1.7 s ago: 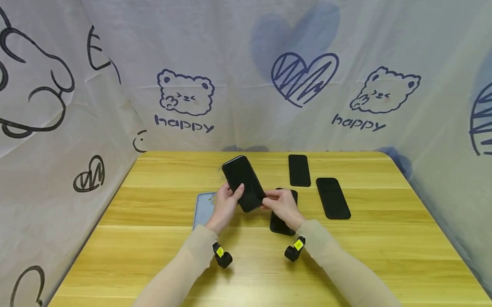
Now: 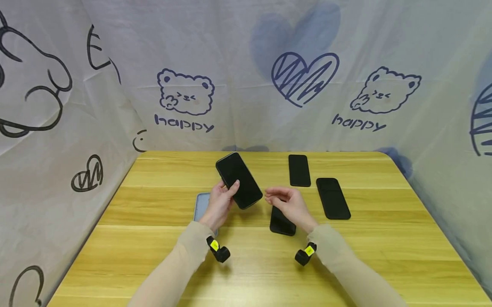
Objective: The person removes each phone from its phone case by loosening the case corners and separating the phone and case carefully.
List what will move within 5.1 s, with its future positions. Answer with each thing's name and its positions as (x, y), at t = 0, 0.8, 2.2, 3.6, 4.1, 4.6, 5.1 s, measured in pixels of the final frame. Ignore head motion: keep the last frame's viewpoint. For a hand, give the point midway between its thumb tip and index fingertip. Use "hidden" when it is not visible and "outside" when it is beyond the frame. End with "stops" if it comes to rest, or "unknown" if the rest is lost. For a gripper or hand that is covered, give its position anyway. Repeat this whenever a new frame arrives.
black smartphone with silver edge: (239, 181) (239, 180) (248, 179) (263, 176) (273, 171) stops
black phone case: (239, 182) (238, 180) (239, 184) (237, 184) (237, 200) (241, 212) (245, 215)
left hand: (237, 177) (238, 177) (243, 178) (232, 178) (229, 192) (233, 202) (237, 208)
right hand: (265, 192) (261, 192) (256, 188) (266, 186) (274, 180) (279, 179) (280, 181)

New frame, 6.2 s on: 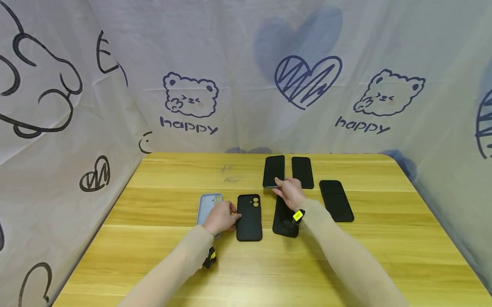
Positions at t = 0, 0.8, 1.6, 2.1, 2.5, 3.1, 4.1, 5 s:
left hand: (238, 212) (237, 211) (238, 211) (237, 210) (224, 209) (223, 213) (271, 200) (283, 206)
right hand: (277, 176) (272, 175) (273, 175) (277, 173) (276, 173) (281, 184) (305, 190) (309, 193)

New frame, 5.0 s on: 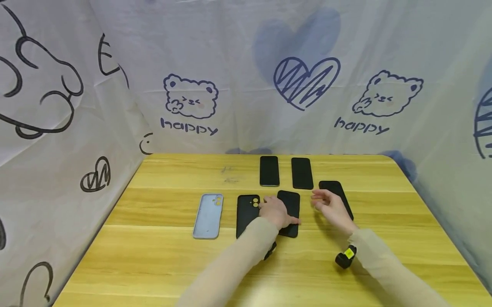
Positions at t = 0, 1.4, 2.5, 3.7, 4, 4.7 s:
black smartphone with blue edge: (288, 213) (295, 212) (285, 207) (262, 200) stops
black phone case: (288, 214) (295, 213) (285, 208) (262, 200) stops
left hand: (283, 206) (290, 205) (278, 199) (261, 198) stops
right hand: (309, 194) (315, 195) (307, 188) (276, 176) stops

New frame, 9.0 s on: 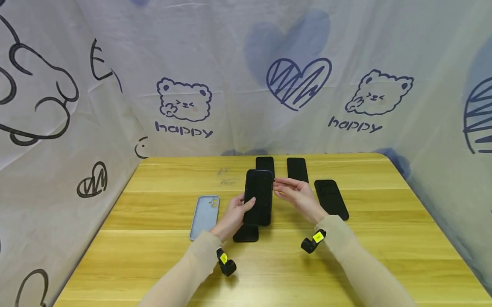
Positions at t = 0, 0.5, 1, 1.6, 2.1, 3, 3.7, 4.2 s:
black smartphone with blue edge: (258, 197) (252, 189) (253, 186) (255, 186) stops
black phone case: (258, 198) (252, 190) (253, 187) (255, 187) stops
left hand: (255, 193) (250, 186) stops
right hand: (274, 181) (271, 191) (269, 195) stops

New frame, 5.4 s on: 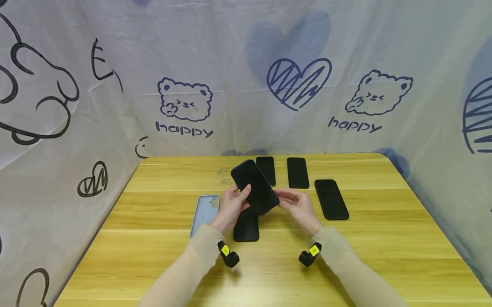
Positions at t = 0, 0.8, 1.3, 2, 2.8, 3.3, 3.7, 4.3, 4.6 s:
black smartphone with blue edge: (255, 188) (257, 190) (259, 189) (259, 189) (258, 186) (261, 186) (265, 186) (277, 182) (294, 178)
right hand: (273, 194) (274, 197) (276, 196) (276, 195) (270, 196) (265, 192) (267, 192) (279, 188) (296, 183)

